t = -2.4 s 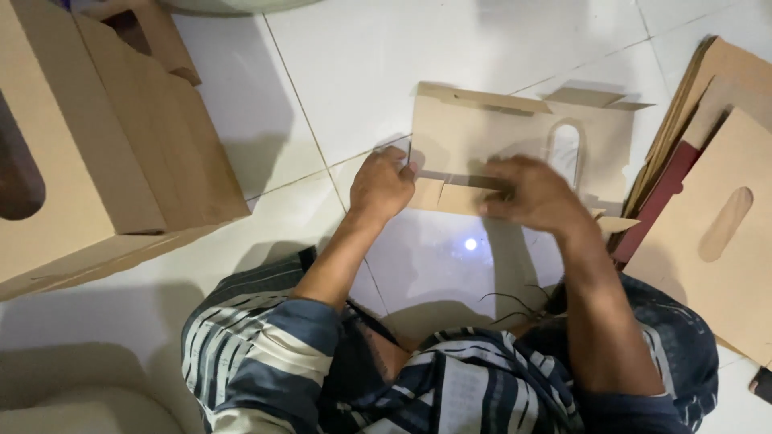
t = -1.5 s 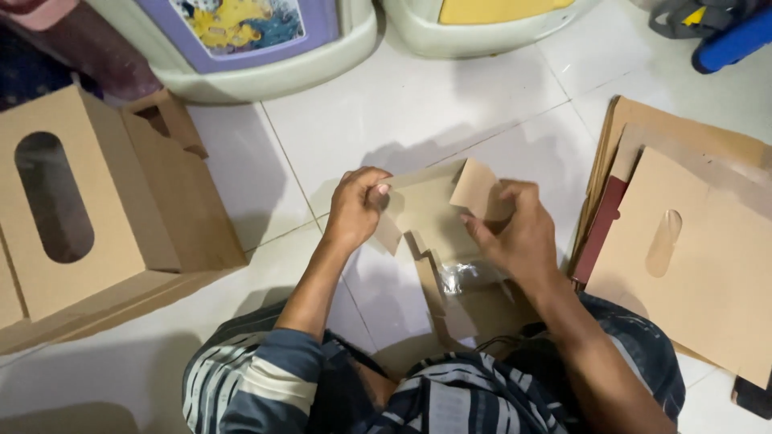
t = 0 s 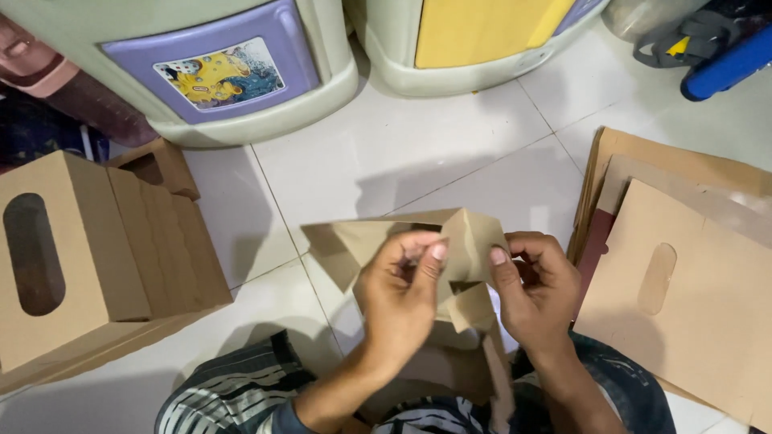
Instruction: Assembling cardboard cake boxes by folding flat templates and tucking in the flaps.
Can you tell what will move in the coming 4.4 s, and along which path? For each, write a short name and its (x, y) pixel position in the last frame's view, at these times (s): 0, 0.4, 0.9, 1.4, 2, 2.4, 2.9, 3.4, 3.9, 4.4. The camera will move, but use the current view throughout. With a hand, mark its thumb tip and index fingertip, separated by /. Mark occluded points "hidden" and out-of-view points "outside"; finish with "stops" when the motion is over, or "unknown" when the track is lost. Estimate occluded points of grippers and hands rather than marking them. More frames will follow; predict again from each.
left hand: (445, 253)/(442, 241) (447, 249)/(447, 248) (458, 257)/(455, 256) (463, 267)/(459, 267) (466, 268)/(461, 267) (479, 273)/(473, 269) (461, 257)/(458, 257) (469, 259)/(467, 258) (469, 260)/(464, 261) (450, 254)/(443, 249)
right hand: (495, 255)/(502, 251) (492, 245)/(497, 247) (495, 253)/(496, 274) (487, 259)/(494, 280) (490, 262)/(494, 281) (487, 263)/(488, 282) (481, 262)/(483, 272) (482, 259)/(477, 269) (479, 254)/(475, 265) (464, 270)/(460, 271)

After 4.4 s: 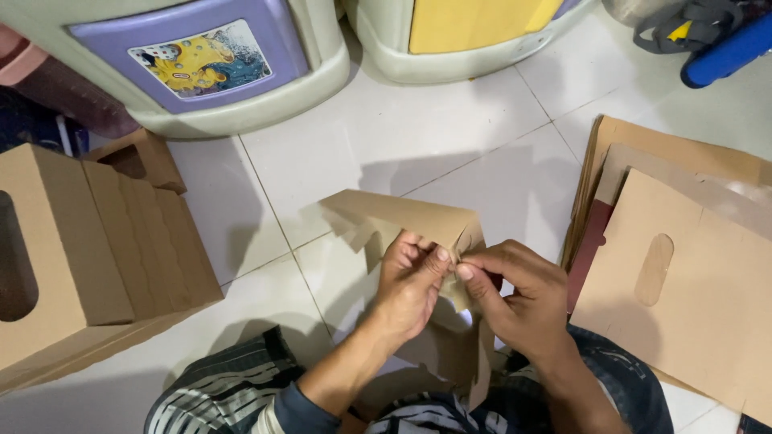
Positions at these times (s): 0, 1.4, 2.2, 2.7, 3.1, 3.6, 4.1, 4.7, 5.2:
brown cardboard cake box with oval window: (427, 271) (424, 266) (400, 231) (434, 233) (483, 243) (469, 266) (470, 277) stops
left hand: (448, 244)/(440, 239) (443, 241)/(447, 242) (468, 262)/(472, 252) (460, 262)/(470, 238) (431, 249)/(390, 153) (441, 249)/(424, 193) (460, 239)/(443, 218) (455, 241)/(452, 243) (451, 245)/(451, 248)
right hand: (463, 261)/(458, 262) (456, 274)/(474, 202) (479, 257)/(483, 226) (490, 268)/(500, 193) (573, 249)/(575, 164) (502, 237)/(505, 234) (493, 232)/(493, 228) (490, 234)/(486, 241) (486, 237)/(483, 244)

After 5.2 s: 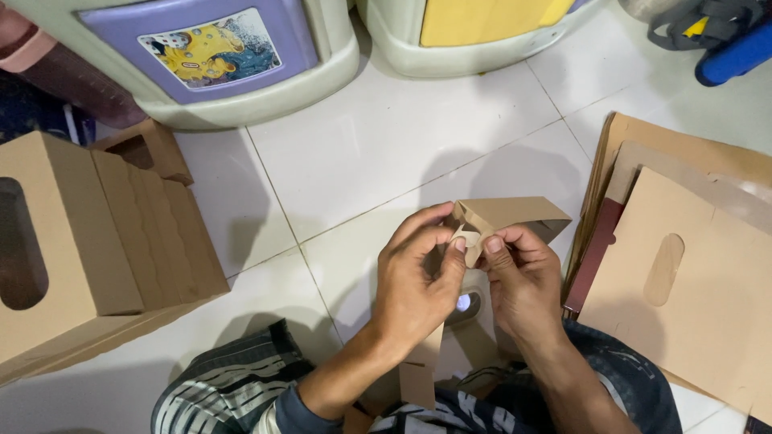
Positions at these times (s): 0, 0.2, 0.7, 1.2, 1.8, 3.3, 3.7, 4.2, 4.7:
brown cardboard cake box with oval window: (473, 277) (472, 278) (489, 278) (484, 278) (483, 282) (459, 249) (419, 198) (427, 188) (447, 203)
left hand: (460, 243)/(460, 246) (458, 243)/(459, 246) (460, 249)/(460, 252) (480, 258)/(471, 236) (486, 267)/(492, 232) (450, 238)/(437, 192) (319, 191)/(301, 146) (347, 191)/(301, 145) (449, 249)/(412, 203)
right hand: (493, 236)/(490, 243) (502, 235)/(491, 241) (482, 242)/(483, 240) (492, 253)/(482, 238) (507, 255)/(493, 242) (525, 234)/(518, 232) (495, 274)/(526, 184) (518, 234)/(534, 217) (500, 237)/(531, 226)

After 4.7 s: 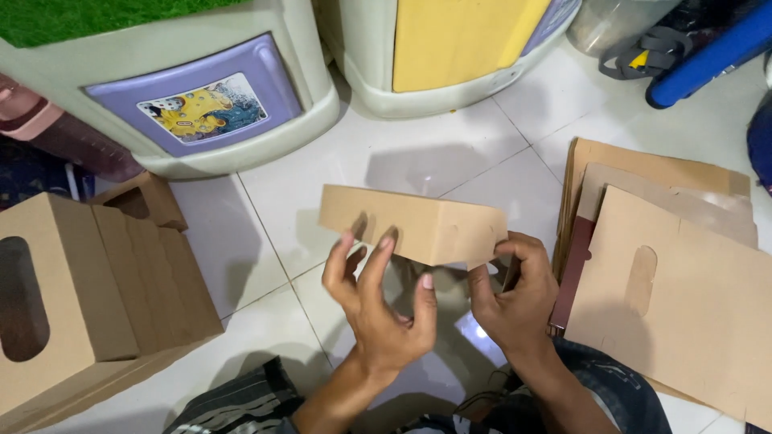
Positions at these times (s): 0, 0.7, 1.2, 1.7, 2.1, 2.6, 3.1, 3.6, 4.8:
brown cardboard cake box with oval window: (420, 231) (424, 256) (438, 264) (444, 275) (448, 282) (443, 283) (437, 284) stops
left hand: (424, 275)/(384, 235) (433, 271)/(437, 258) (466, 288)/(465, 293) (445, 274)/(448, 279) (454, 282)/(454, 286) (442, 269)/(457, 275) (462, 279)/(457, 262) (460, 283)/(452, 252) (446, 269)/(446, 262)
right hand: (475, 259)/(501, 247) (443, 290)/(451, 241) (458, 274)/(466, 255) (482, 271)/(481, 263) (476, 272)/(475, 258) (492, 264)/(486, 268) (484, 260)/(477, 265) (488, 265)/(485, 274) (471, 268)/(461, 270)

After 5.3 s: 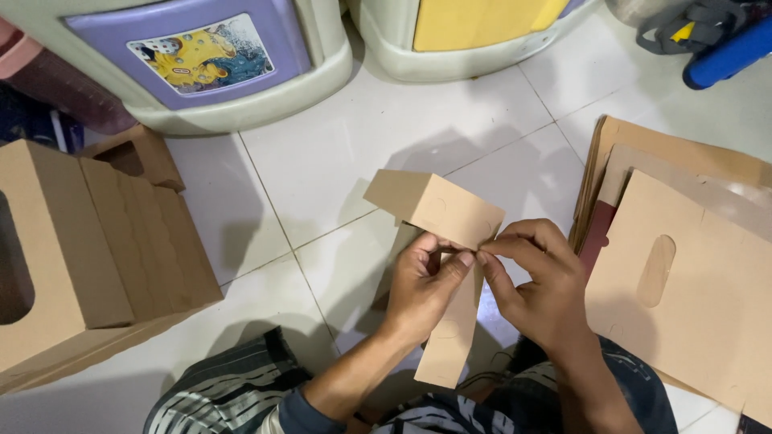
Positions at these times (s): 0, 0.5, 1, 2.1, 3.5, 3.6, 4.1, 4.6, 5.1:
brown cardboard cake box with oval window: (442, 259) (430, 253) (398, 230) (412, 222) (441, 240) (446, 238) (435, 234) (417, 235) (405, 255)
left hand: (471, 258)/(470, 249) (440, 226)/(429, 225) (363, 200)/(382, 196) (380, 208)/(393, 205) (437, 228)/(433, 208) (420, 218)/(422, 206) (419, 222)/(427, 209) (416, 221)/(421, 214) (438, 225)/(445, 222)
right hand: (488, 247)/(482, 251) (489, 253)/(486, 232) (448, 342)/(447, 240) (458, 273)/(493, 196) (531, 243)/(529, 236) (517, 248)/(520, 233) (470, 263)/(530, 246) (483, 262)/(522, 248) (483, 262)/(493, 251)

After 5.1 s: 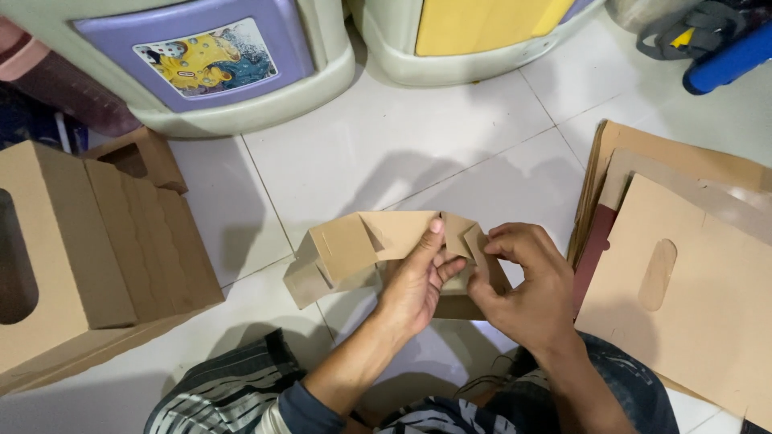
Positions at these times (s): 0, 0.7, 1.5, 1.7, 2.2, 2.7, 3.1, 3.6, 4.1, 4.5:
brown cardboard cake box with oval window: (404, 256) (409, 260) (389, 278) (396, 277) (411, 271) (414, 267) (413, 266) (413, 267) (421, 264) (404, 271)
left hand: (437, 226)/(444, 223) (453, 247)/(434, 226) (465, 256)/(472, 251) (482, 261)/(469, 250) (465, 264)/(455, 240) (471, 262)/(465, 244) (472, 260)/(467, 244) (475, 264)/(470, 248) (469, 259)/(480, 259) (483, 265)/(478, 245)
right hand: (482, 263)/(491, 252) (481, 268)/(496, 242) (483, 262)/(491, 252) (483, 256)/(496, 253) (499, 256)/(500, 260) (502, 260)/(506, 269) (503, 257)/(505, 266) (501, 261)/(500, 267) (491, 259)/(488, 262) (490, 256)/(488, 262)

